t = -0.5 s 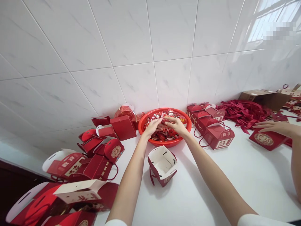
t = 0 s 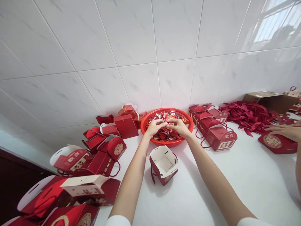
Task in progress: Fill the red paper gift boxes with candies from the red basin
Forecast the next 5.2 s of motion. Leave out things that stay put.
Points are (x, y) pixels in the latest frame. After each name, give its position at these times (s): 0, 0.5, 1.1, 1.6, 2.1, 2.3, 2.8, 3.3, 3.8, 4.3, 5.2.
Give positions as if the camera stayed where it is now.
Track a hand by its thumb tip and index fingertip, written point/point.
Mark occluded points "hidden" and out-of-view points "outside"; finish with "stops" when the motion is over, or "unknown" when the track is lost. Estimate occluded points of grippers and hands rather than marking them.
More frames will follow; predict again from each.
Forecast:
handful of wrapped candies: (166, 120) (165, 123) (173, 127) (174, 125) stops
left hand: (168, 123)/(167, 123) (165, 120)/(160, 125) (163, 125)/(165, 125) (162, 129)/(165, 130) (160, 135)/(159, 133) (163, 139)/(161, 134) (169, 138)/(167, 141) (166, 124)/(168, 126) (163, 122)/(166, 120) unknown
right hand: (165, 125)/(165, 123) (165, 123)/(164, 120) (174, 118)/(179, 118) (173, 121)/(177, 118) (175, 116)/(175, 114) (175, 117)/(176, 114) (176, 116)/(176, 114) (177, 115)/(178, 114) stops

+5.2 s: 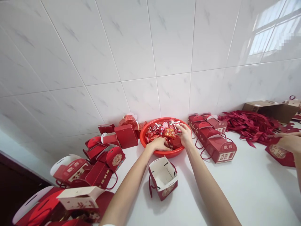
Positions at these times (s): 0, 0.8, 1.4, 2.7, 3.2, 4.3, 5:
handful of wrapped candies: (173, 134) (173, 134) (173, 134) (168, 134) (168, 132) (170, 141) (161, 165)
left hand: (170, 150)/(167, 153) (172, 151)/(171, 153) (168, 132)/(167, 135) (158, 135)/(164, 131) (162, 132)/(162, 126) (158, 164)/(161, 162) (147, 179)/(158, 168)
right hand: (176, 124)/(178, 125) (176, 125)/(177, 125) (177, 125)/(179, 125) (169, 130)/(170, 129) (169, 128)/(171, 129) (170, 143)/(171, 141) (162, 163)/(160, 165)

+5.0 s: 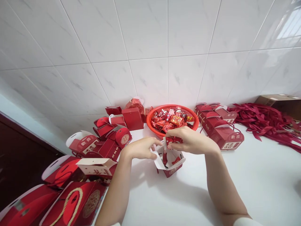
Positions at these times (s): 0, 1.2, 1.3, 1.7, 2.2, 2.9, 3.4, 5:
red gift box with cord handles: (169, 161) (177, 160) stops
handful of wrapped candies: (169, 146) (176, 160) stops
left hand: (155, 157)/(164, 149) (162, 132)/(161, 137) (163, 134)/(162, 135) (169, 137)/(165, 129) (170, 137)/(165, 131) (169, 134)/(166, 133) (172, 118)/(168, 123) (164, 133)/(166, 136)
right hand: (171, 144)/(169, 146) (193, 130)/(187, 122) (194, 130)/(188, 122) (194, 130)/(187, 122) (192, 131)/(186, 126) (190, 131)/(185, 125) (192, 130)/(185, 124) (189, 130)/(185, 125)

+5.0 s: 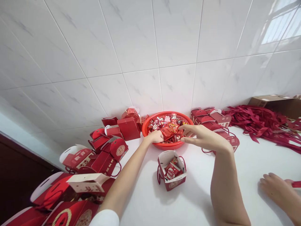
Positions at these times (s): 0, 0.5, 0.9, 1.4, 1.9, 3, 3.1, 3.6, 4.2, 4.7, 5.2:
left hand: (161, 142)/(162, 144) (163, 144)/(164, 142) (165, 144)/(163, 143) (167, 132)/(168, 132) (161, 128)/(163, 128) (157, 164)/(163, 161) (158, 165)/(164, 161) (163, 162)/(173, 147) (173, 170)/(166, 166) (171, 171)/(172, 163) (170, 172)/(173, 161)
right hand: (181, 138)/(177, 132) (182, 139)/(177, 132) (181, 139)/(177, 133) (181, 138)/(177, 132) (180, 140)/(175, 134) (182, 149)/(173, 149) (183, 148)/(176, 149) (176, 179)/(173, 165) (175, 165)/(177, 152) (180, 153)/(178, 157) (189, 153)/(195, 161)

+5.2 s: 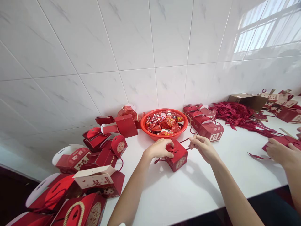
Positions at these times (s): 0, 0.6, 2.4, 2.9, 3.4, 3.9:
red gift box with cord handles: (176, 156) (179, 158) hidden (220, 119) stops
cream and red gift box with cartoon couple: (98, 181) (98, 181) (98, 181) (123, 172) (145, 165) (169, 154)
left hand: (173, 158)/(173, 149) (196, 157)/(196, 139) (205, 186)/(212, 186) (200, 208)/(210, 204) (161, 146)/(168, 141) (163, 139)/(166, 140)
right hand: (189, 138)/(193, 145) (179, 147)/(178, 144) (199, 106)/(198, 104) unknown

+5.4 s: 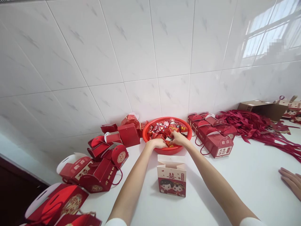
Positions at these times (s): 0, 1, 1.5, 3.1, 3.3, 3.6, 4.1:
left hand: (166, 148)/(167, 150) (168, 149)/(167, 148) (173, 147)/(169, 148) (167, 134)/(168, 130) (167, 134)/(167, 129) (167, 135)/(167, 130) (161, 131)/(165, 126)
right hand: (169, 143)/(171, 140) (171, 135)/(174, 135) unknown

